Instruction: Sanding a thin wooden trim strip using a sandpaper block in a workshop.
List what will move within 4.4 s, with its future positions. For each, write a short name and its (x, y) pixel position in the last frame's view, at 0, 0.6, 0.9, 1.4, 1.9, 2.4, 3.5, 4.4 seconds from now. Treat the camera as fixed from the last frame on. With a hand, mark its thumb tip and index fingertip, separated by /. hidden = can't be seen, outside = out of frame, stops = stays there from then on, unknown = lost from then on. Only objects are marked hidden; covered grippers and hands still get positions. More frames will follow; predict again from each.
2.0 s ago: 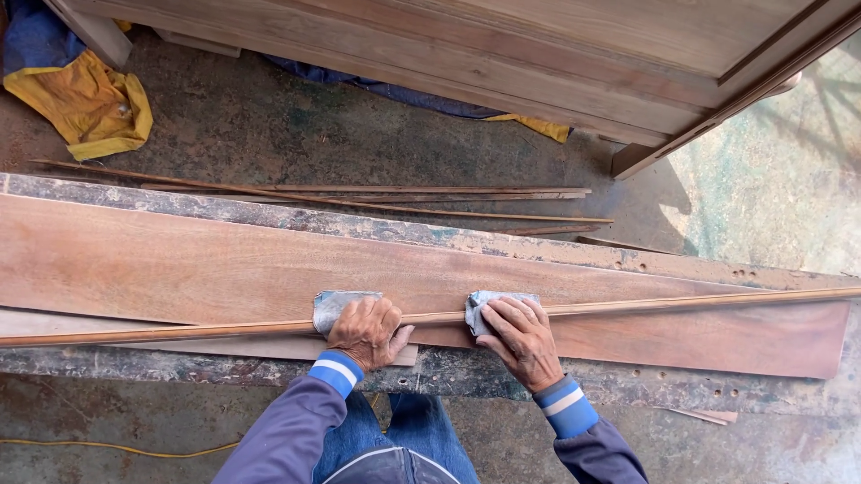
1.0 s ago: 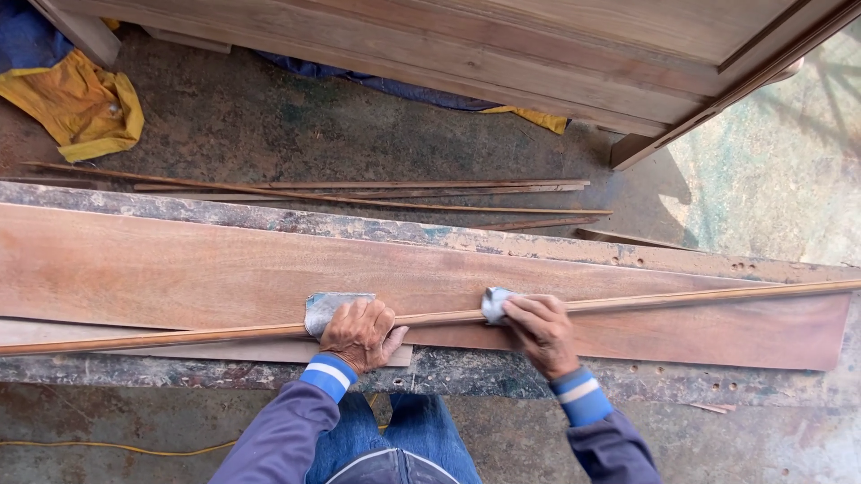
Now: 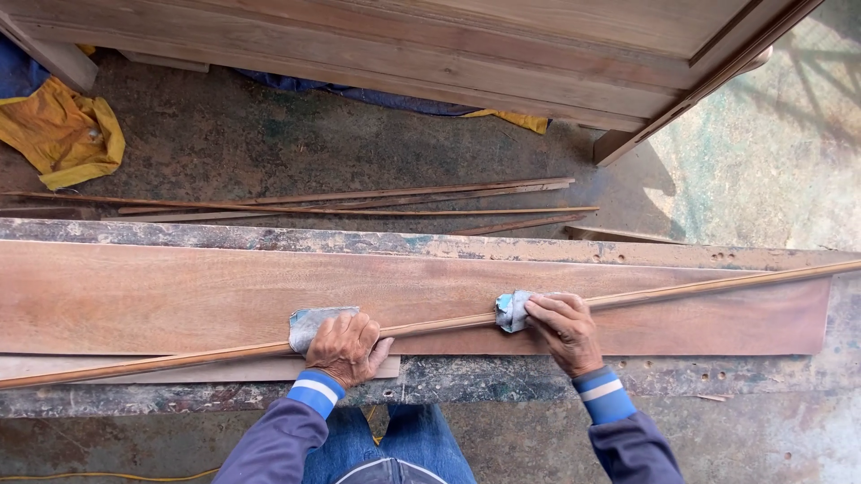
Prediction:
long thin wooden trim strip: (436, 325) (438, 324) (430, 326) (410, 329) (417, 328) (431, 326) (438, 324) (440, 323)
folded gray-blue sandpaper: (519, 311) (499, 310) (462, 319) (440, 323) (451, 322) (468, 321) (543, 299) (490, 309)
right hand: (520, 321)/(516, 306) (505, 323)/(503, 309) (474, 329)/(471, 312) (456, 331)/(449, 315) (471, 329)/(466, 314) (485, 327)/(481, 312) (549, 321)/(549, 304) (497, 329)/(498, 312)

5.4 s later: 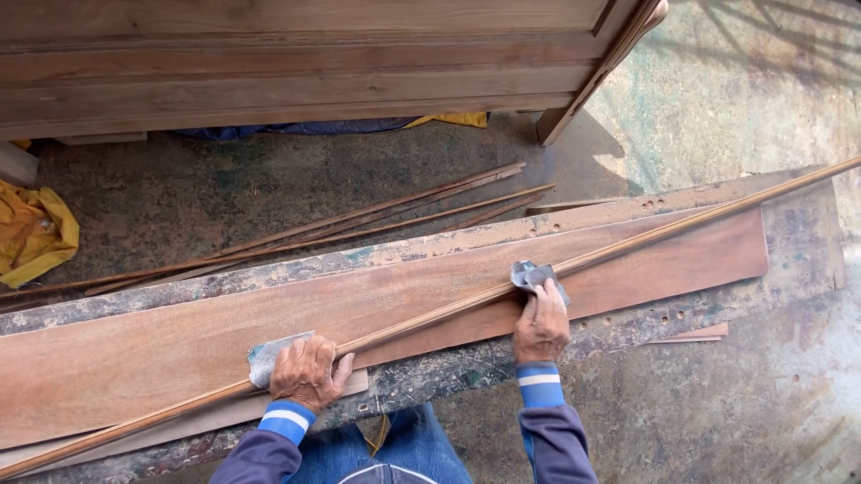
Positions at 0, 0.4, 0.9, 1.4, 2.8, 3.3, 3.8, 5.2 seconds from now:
long thin wooden trim strip: (417, 323) (422, 320) (423, 316) (430, 314) (546, 287) stops
folded gray-blue sandpaper: (535, 278) (486, 285) (516, 271) (530, 267) (612, 252) (650, 237) (637, 239) (635, 242)
gray sandpaper sheet: (273, 358) (270, 356) (266, 353) (267, 355) (445, 306) stops
left hand: (350, 357)/(330, 351) (343, 358)/(326, 348) (336, 358)/(320, 346) (338, 359)/(322, 348) (501, 312)/(492, 304) (496, 306)/(483, 304) (500, 307)/(488, 302) (503, 303)/(490, 300)
right hand: (529, 296)/(535, 288) (493, 299)/(493, 286) (513, 283)/(515, 272) (520, 269)/(517, 261) (605, 272)/(609, 257) (646, 254)/(649, 244) (634, 255)/(637, 243) (633, 251)/(632, 247)

